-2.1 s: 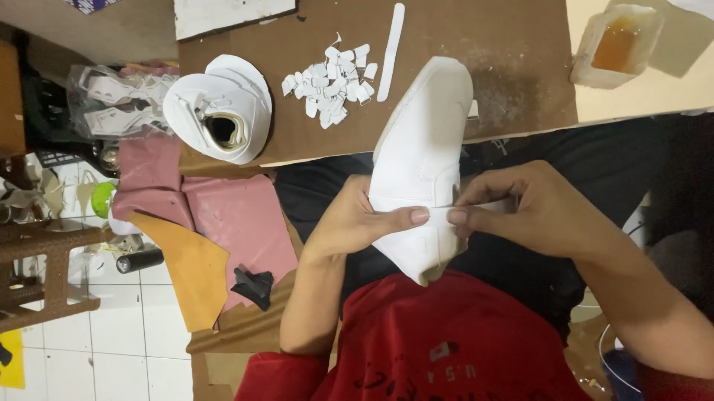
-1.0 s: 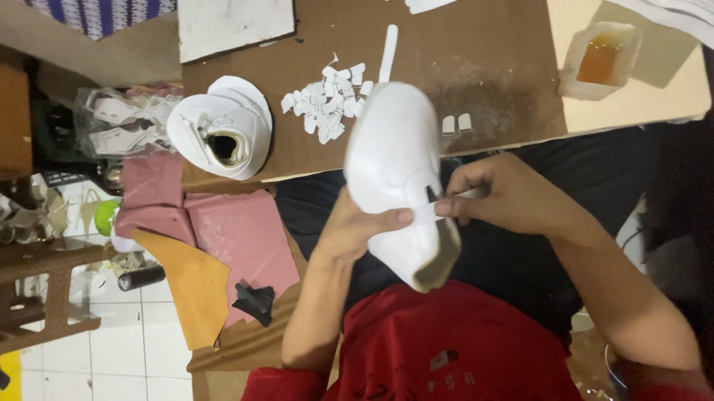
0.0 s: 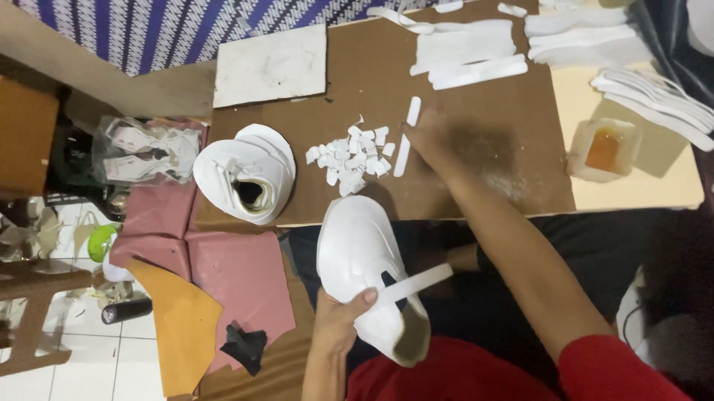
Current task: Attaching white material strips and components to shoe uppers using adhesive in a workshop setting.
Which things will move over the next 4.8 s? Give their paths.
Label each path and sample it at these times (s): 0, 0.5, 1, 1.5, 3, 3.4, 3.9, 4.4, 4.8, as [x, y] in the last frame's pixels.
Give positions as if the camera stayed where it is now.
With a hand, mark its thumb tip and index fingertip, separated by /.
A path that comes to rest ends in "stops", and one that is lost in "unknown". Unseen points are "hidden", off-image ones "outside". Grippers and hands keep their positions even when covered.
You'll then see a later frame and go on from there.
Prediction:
white shoe upper: [366, 276] [376, 236] [433, 236] [434, 238] [428, 244] [416, 236] [398, 239] [398, 248] [394, 250]
long white strap: [413, 285] [409, 248] [468, 268] [466, 274] [464, 272] [457, 259] [443, 229] [455, 225] [453, 220]
long white strap: [407, 136] [486, 130] [501, 312] [486, 321] [496, 306] [496, 286] [487, 239] [494, 230] [485, 230]
left hand: [372, 296]/[365, 269] [353, 258]/[371, 251] [425, 313]/[432, 267] [428, 321]/[433, 282] [432, 307]/[431, 274] [431, 298]/[427, 258] [405, 269]/[396, 235] [463, 289]/[415, 235] [452, 289]/[415, 245]
right hand: [404, 125]/[430, 109] [500, 86]/[493, 69] [498, 313]/[485, 293] [474, 324]/[473, 304] [468, 312]/[472, 300] [467, 300]/[479, 277] [464, 268]/[470, 272] [484, 257]/[486, 273] [474, 256]/[475, 272]

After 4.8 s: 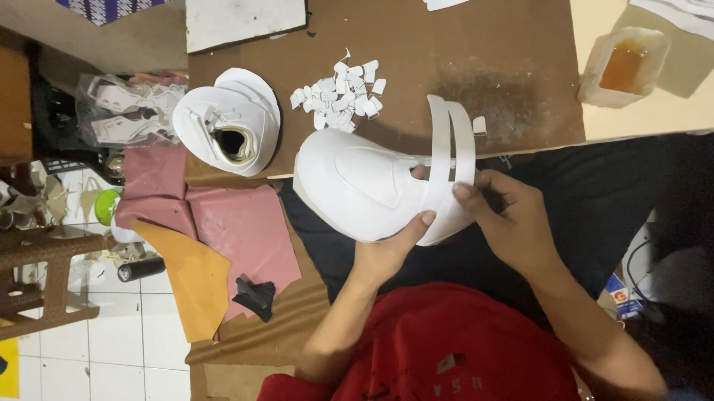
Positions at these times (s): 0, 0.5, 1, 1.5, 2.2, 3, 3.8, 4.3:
white shoe upper: [377, 187] [378, 193] [372, 196] [369, 197] [362, 205] [358, 206] [364, 200] [350, 164]
long white strap: [440, 150] [427, 161] [423, 164] [420, 163] [412, 157] [421, 163] [420, 157] [399, 126]
long white strap: [464, 150] [453, 165] [448, 167] [446, 162] [438, 150] [441, 153] [439, 149] [426, 123]
left hand: [439, 223]/[401, 182] [441, 212]/[394, 175] [425, 211]/[392, 176] [416, 210]/[392, 176] [424, 217]/[384, 181] [423, 221]/[388, 185] [449, 209]/[384, 172] [419, 200]/[354, 160]
right hand: [460, 186]/[463, 203] [444, 202]/[458, 201] [438, 227]/[452, 206] [448, 208]/[448, 210] [452, 206]/[447, 203] [460, 214]/[454, 205] [457, 187]/[463, 186] [474, 246]/[478, 242]

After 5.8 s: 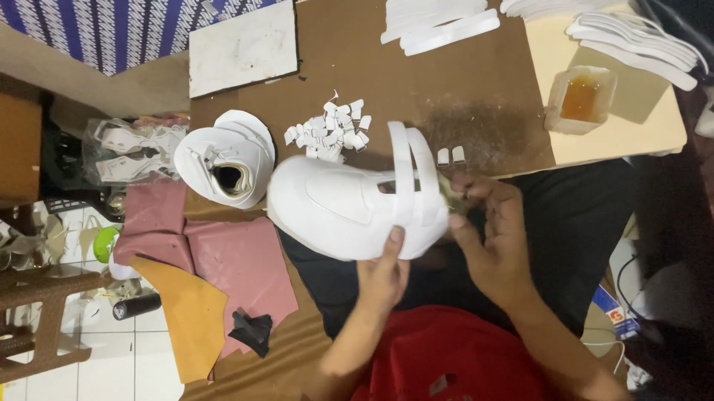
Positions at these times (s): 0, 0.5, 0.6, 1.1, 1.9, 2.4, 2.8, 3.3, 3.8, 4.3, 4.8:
white shoe upper: [355, 208] [417, 236] [414, 244] [421, 239] [422, 244] [465, 308] [414, 284] [431, 253] [402, 215] [398, 236] [400, 256]
long white strap: [402, 169] [438, 193] [435, 194] [437, 197] [439, 202] [436, 251] [417, 230] [406, 233] [407, 240] [418, 258] [408, 250]
long white strap: [425, 169] [447, 157] [440, 158] [460, 177] [457, 179] [445, 219] [411, 199] [408, 206] [388, 212] [365, 220] [374, 242]
left hand: [402, 232]/[379, 199] [447, 309]/[455, 304] [429, 347]/[451, 352] [419, 208]/[422, 197] [402, 216]/[408, 216] [356, 209]/[365, 206] [372, 218]/[406, 219] [400, 260]/[408, 221] [382, 223]/[409, 205] [348, 226]/[371, 207] [343, 238]/[367, 215]
right hand: [451, 217]/[472, 194] [457, 192]/[462, 154] [460, 201]/[448, 167] [445, 222]/[424, 205] [452, 237]/[419, 222] [498, 225]/[505, 141] [441, 213]/[438, 191] [438, 214]/[432, 185] [427, 224]/[422, 207] [424, 270]/[433, 248] [438, 266]/[434, 236]

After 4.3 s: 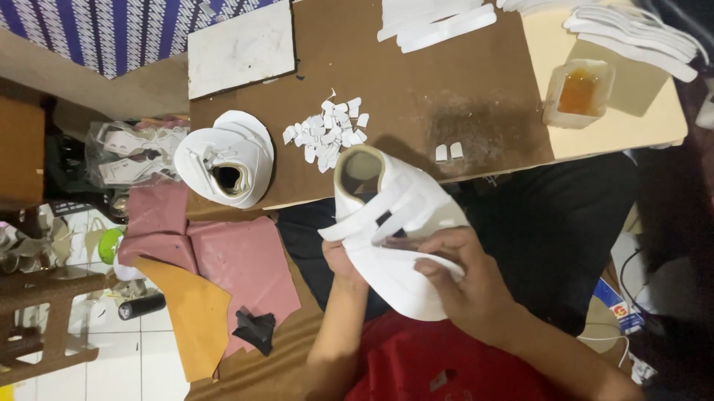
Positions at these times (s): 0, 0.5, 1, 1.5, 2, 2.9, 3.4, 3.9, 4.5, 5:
white shoe upper: [399, 234] [401, 254] [404, 250] [391, 233] [393, 264] [367, 223] [361, 206] [377, 225] [375, 235] [389, 230]
long white strap: [418, 256] [407, 248] [415, 247] [407, 249] [401, 251] [374, 196] [392, 183] [375, 200] [356, 220] [399, 199]
long white strap: [366, 218] [375, 240] [376, 248] [424, 227] [406, 266] [370, 176] [394, 161] [369, 173] [357, 194] [399, 175]
small white buckle tab: [456, 150] [456, 150] [456, 150] [456, 150] [456, 150] [456, 150] [450, 157] [451, 152] [483, 155] [478, 194]
left hand: [349, 225]/[371, 205] [344, 237]/[367, 214] [343, 246]/[367, 222] [368, 244]/[388, 227] [331, 250]/[366, 231] [319, 207]/[337, 186] [336, 197]/[332, 174] [316, 195]/[340, 187] [327, 193]/[351, 184] [336, 192]/[364, 182]
right hand: [425, 268]/[432, 246] [438, 264]/[434, 234] [435, 241]/[453, 213] [405, 273]/[402, 263] [456, 264]/[454, 253] [466, 170]/[478, 171] [457, 167]/[461, 156] [463, 157]/[466, 155] [517, 168]/[522, 150] [517, 198]/[512, 192]

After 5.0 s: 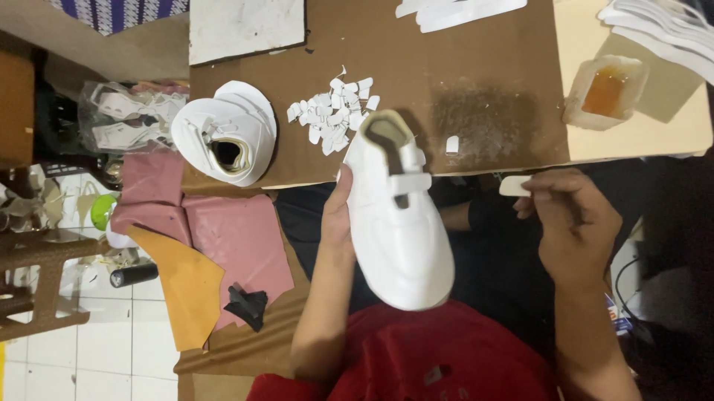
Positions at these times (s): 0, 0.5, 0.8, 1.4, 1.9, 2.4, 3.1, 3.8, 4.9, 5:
white shoe upper: [396, 214] [408, 201] [409, 203] [416, 212] [420, 221] [423, 229] [420, 225] [418, 216] [406, 226] [399, 230]
long white strap: [409, 183] [462, 188] [474, 196] [481, 201] [475, 194] [476, 191] [475, 193] [475, 195] [463, 203] [435, 210]
long white strap: [412, 157] [471, 163] [485, 169] [494, 176] [482, 175] [481, 178] [481, 181] [484, 177] [462, 180] [445, 183]
small white buckle tab: [515, 186] [436, 217] [428, 230] [429, 229] [432, 220] [430, 217] [426, 219] [431, 219] [414, 216] [397, 218]
left hand: [344, 171]/[373, 162] [399, 196]/[405, 215] [411, 216]/[415, 238] [414, 222]/[418, 242] [420, 210]/[420, 235] [411, 202]/[417, 225] [411, 204]/[417, 226] [432, 219]/[422, 230] [422, 217]/[394, 197] [405, 210]/[380, 190]
right hand: [538, 191]/[534, 184] [450, 235]/[459, 219] [449, 237]/[454, 226] [456, 239]/[461, 226] [449, 224]/[456, 213] [452, 223]/[455, 211] [451, 221]/[455, 211] [448, 229]/[455, 214] [453, 226]/[454, 222] [472, 234]/[469, 237]

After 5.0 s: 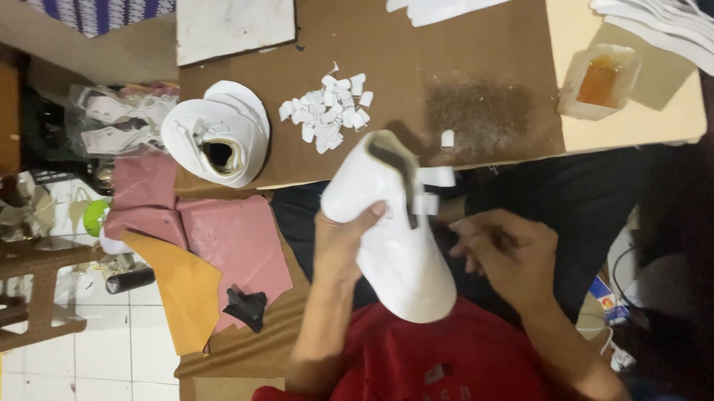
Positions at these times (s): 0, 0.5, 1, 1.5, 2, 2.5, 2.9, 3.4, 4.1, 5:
white shoe upper: [390, 225] [353, 199] [374, 203] [397, 205] [399, 211] [400, 216] [401, 216] [401, 217] [398, 218] [398, 212]
long white strap: [426, 204] [371, 170] [410, 185] [451, 198] [459, 200] [461, 203] hidden hidden hidden hidden
long white strap: [435, 176] [371, 150] [417, 164] [465, 182] [478, 191] [480, 194] [481, 196] [480, 196] [464, 192] hidden
small white buckle tab: [385, 213] [378, 206] [372, 200] [417, 221] hidden hidden hidden hidden [426, 240] [427, 232]
small white buckle tab: [447, 138] [447, 138] [472, 122] [442, 214] [418, 225] [421, 224] [425, 223] [425, 224] [425, 217] [425, 205]
left hand: [395, 205]/[371, 186] [332, 184]/[324, 170] [335, 179]/[346, 169] [389, 205]/[393, 191] [397, 225]/[402, 217] [400, 227]/[404, 219] [401, 228]/[405, 219] [400, 229]/[404, 216] [406, 225]/[396, 206] [412, 218]/[403, 207]
right hand: [464, 226]/[460, 229] [447, 148]/[464, 140] [464, 137]/[477, 131] [463, 230]/[479, 202] [440, 241]/[443, 225] [443, 240]/[449, 225] [443, 242]/[451, 225] [443, 240]/[451, 224] [435, 233]/[438, 217] [422, 224]/[427, 184]

